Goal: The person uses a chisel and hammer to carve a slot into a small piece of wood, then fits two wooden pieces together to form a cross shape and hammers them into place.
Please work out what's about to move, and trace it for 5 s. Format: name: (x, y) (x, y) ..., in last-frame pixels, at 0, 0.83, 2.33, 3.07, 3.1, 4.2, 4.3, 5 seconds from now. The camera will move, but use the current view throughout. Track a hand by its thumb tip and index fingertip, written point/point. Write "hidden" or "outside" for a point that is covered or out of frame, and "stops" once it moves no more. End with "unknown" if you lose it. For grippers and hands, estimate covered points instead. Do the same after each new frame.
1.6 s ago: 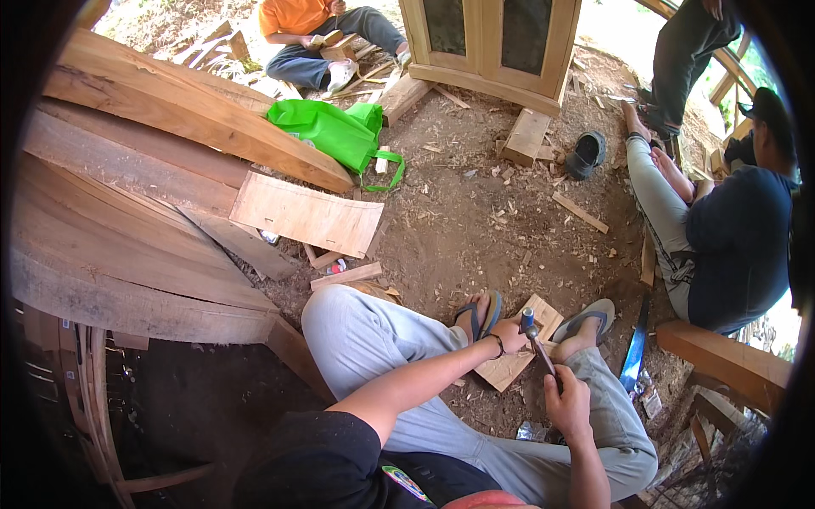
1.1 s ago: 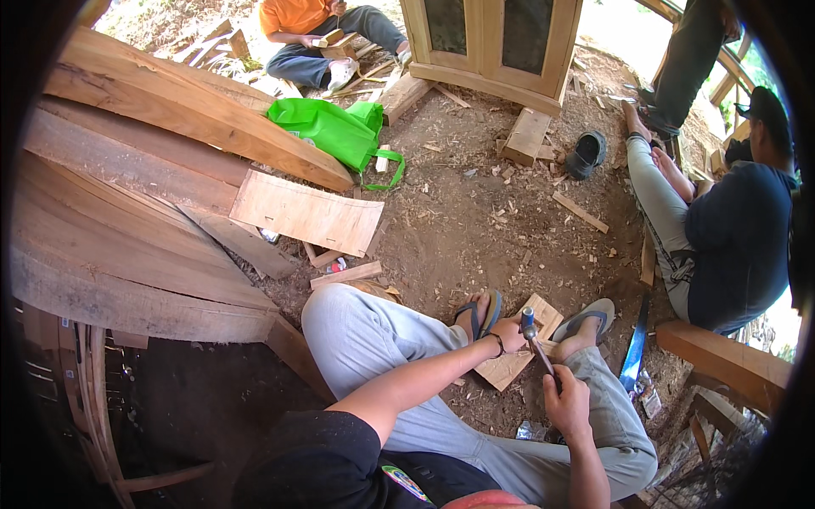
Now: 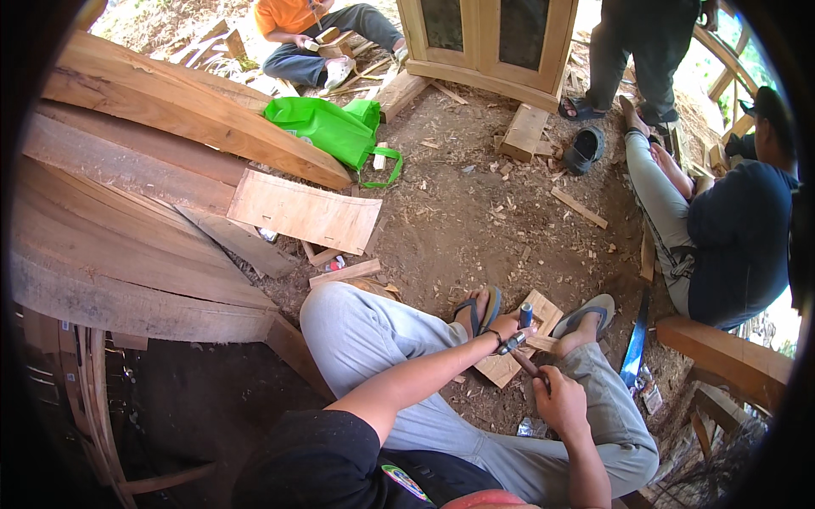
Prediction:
wooden-handled hammer: (526, 363) (525, 362) (507, 361) (575, 319) (581, 325) (570, 341) (570, 341) (576, 339)
blue-handled chisel: (525, 318) (524, 317) (509, 321) (516, 272) (517, 278) (514, 304) (514, 306) (522, 330)
left hand: (537, 331)/(528, 325) (536, 332)/(526, 323) (522, 337)/(518, 327) (529, 290)/(520, 289) (528, 285)/(518, 285) (520, 316)/(509, 299) (519, 317)/(509, 299) (525, 338)/(521, 326)
right hand: (539, 382)/(545, 372) (538, 383)/(544, 372) (522, 386)/(532, 377) (571, 356)/(579, 343) (579, 348)/(587, 336) (570, 362)/(575, 350) stops

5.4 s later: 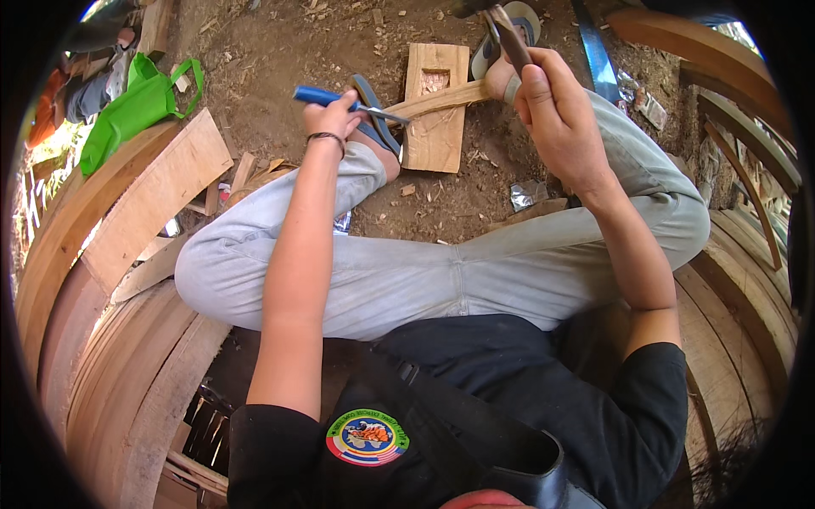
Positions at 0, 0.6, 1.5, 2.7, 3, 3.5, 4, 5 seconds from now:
wooden-handled hammer: (512, 42) (494, 61) (459, 99) (495, 73) (492, 76) (448, 107) (455, 84) (509, 71)
blue-handled chisel: (341, 102) (385, 90) (413, 100) (380, 89) (389, 91) (403, 95) (409, 92) (385, 89)
left hand: (355, 91)/(350, 99) (403, 92)/(389, 91) (433, 100)/(416, 88) (400, 94)/(376, 92) (408, 99)/(385, 85) (419, 102)/(402, 88) (425, 102)/(409, 82) (406, 91)/(386, 94)
right hand: (519, 72)/(514, 70) (511, 91)/(507, 81) (482, 121)/(490, 106) (508, 102)/(506, 80) (506, 108)/(505, 84) (458, 136)/(476, 123) (468, 109)/(486, 110) (511, 90)/(513, 87)

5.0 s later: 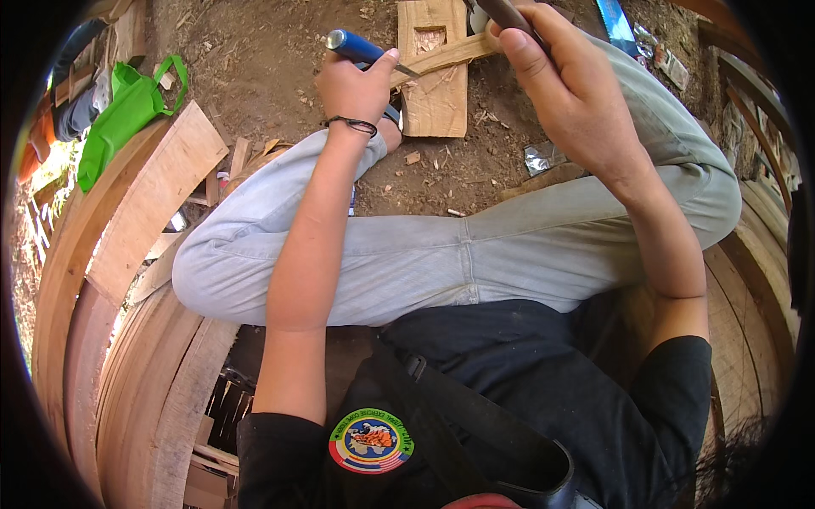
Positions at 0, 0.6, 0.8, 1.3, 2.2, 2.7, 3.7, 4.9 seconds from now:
wooden-handled hammer: (507, 17) (433, 59) (506, 33) (466, 16) (490, 31) (429, 47) (503, 24) (491, 61)
blue-handled chisel: (369, 53) (396, 62) (402, 53) (344, 60) (388, 59) (385, 60) (370, 57) (413, 59)
left hand: (394, 53)/(371, 59) (426, 67)/(401, 61) (425, 58)/(405, 49) (360, 50)/(353, 58) (414, 65)/(389, 59) (408, 57)/(389, 46) (389, 56)/(373, 56) (438, 67)/(426, 61)
right hand: (511, 38)/(514, 36) (461, 83)/(478, 68) (463, 76)/(486, 57) (473, 47)/(491, 43) (483, 70)/(494, 61) (462, 94)/(484, 70) (507, 46)/(528, 47) (478, 101)/(502, 82)

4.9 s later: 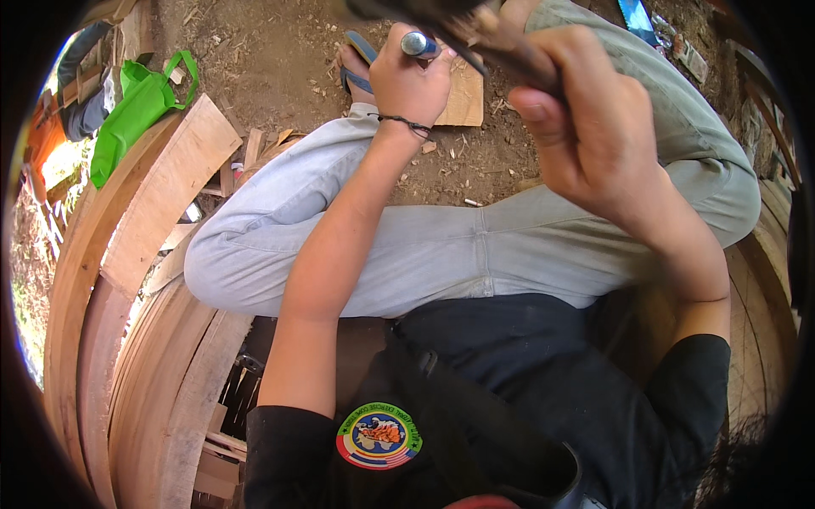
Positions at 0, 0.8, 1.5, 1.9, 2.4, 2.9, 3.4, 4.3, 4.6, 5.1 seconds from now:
wooden-handled hammer: (503, 51) (496, 15) (461, 67) (458, 60) (483, 44) (512, 29) (459, 53) (457, 48) (409, 43) (417, 40)
blue-handled chisel: (424, 48) (387, 48) (430, 51) (416, 72) (366, 54) (408, 50) (404, 51) (395, 55) (382, 56) (378, 56)
left hand: (450, 56)/(437, 51) (411, 47)/(397, 47) (456, 55)/(433, 47) (450, 49)/(421, 41) (381, 44)/(373, 48) (433, 55)/(411, 49) (434, 50)/(415, 44) (423, 62)/(401, 49) (426, 55)/(397, 47) (406, 49)/(384, 40)
right hand: (490, 93)/(515, 73) (520, 59)/(533, 51) (490, 102)/(493, 75) (470, 98)/(498, 79) (542, 15)/(551, 32) (521, 65)/(513, 39) (486, 80)/(506, 71) (482, 84)/(474, 54) (446, 89)/(479, 70) (455, 70)/(480, 51)

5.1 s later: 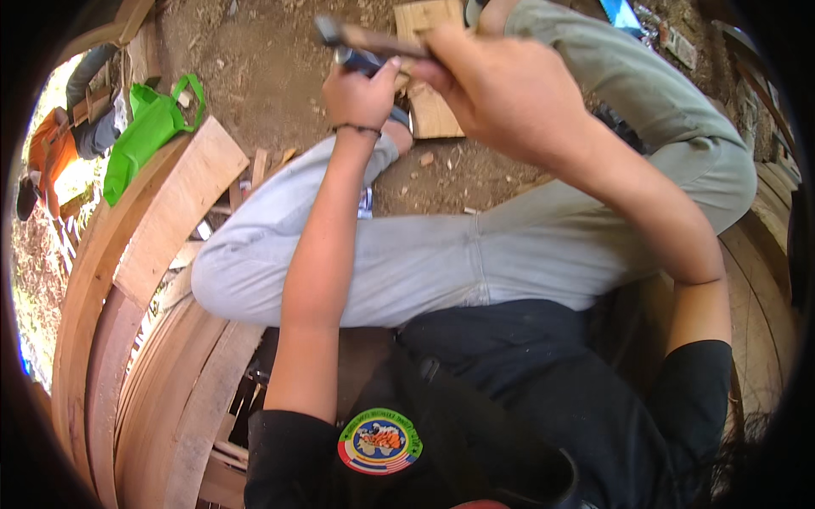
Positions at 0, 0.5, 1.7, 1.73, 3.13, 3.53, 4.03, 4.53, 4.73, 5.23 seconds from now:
wooden-handled hammer: (388, 43) (364, 25) outside (464, 1) (429, 23) (442, 13) outside (392, 42) (411, 38) (452, 1)
blue-handled chisel: (368, 64) (379, 59) (372, 51) (377, 50) (376, 51) (339, 66) (360, 56) (375, 62) (379, 56) (346, 61)
left hand: (394, 55)/(373, 49) (409, 61)/(390, 48) (398, 51)/(369, 54) (400, 51)/(370, 53) (396, 49)/(370, 50) (351, 55)/(340, 63) (383, 47)/(360, 62) (399, 59)/(376, 51) (401, 53)/(372, 51) (362, 53)/(346, 58)
right hand: (426, 67)/(449, 47) (423, 54)/(442, 31) (476, 18)/(495, 19) (476, 23)/(495, 23) (440, 28)/(464, 30) outside (464, 6)/(473, 13) (430, 72)/(449, 48) (437, 64)/(454, 50) (461, 17)/(474, 13)

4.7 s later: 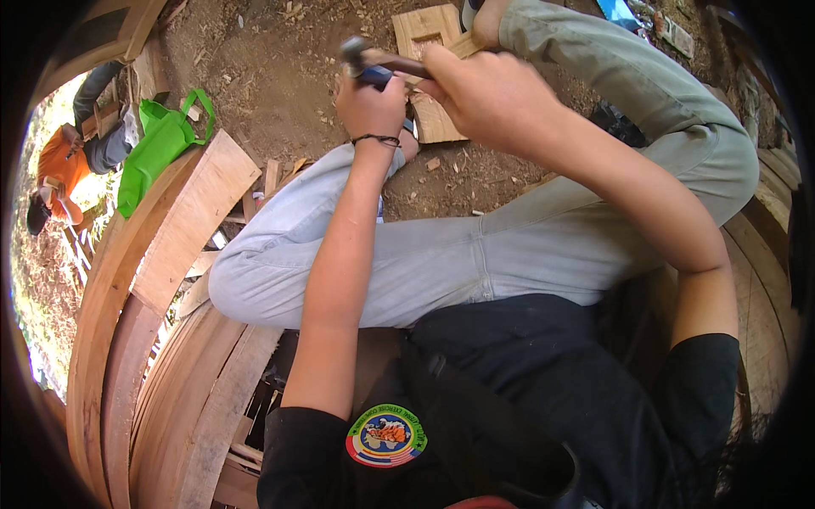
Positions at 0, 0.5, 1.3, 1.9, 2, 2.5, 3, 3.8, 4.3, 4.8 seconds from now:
wooden-handled hammer: (400, 64) (432, 26) (408, 38) (405, 71) (405, 33) (472, 17) (469, 16) (437, 30) (419, 58) (455, 28)
blue-handled chisel: (377, 78) (347, 83) (371, 82) (369, 80) (369, 76) (345, 81) (354, 78) (382, 73) (372, 68) (384, 67)
left hand: (397, 73)/(370, 73) (361, 75)/(346, 80) (396, 77)/(370, 81) (396, 78)/(372, 78) (393, 76)/(369, 76) (358, 72)/(346, 81) (378, 71)/(362, 78) (404, 75)/(381, 73) (395, 67)/(376, 69) (410, 68)/(389, 65)
right hand: (425, 86)/(441, 72) (441, 42)/(453, 35) (441, 67)/(463, 62) (417, 92)/(435, 80) (422, 60)/(437, 54) (445, 18)/(461, 35) (446, 23)/(462, 39) (443, 51)/(459, 58) (441, 77)/(458, 70) (426, 70)/(430, 55)

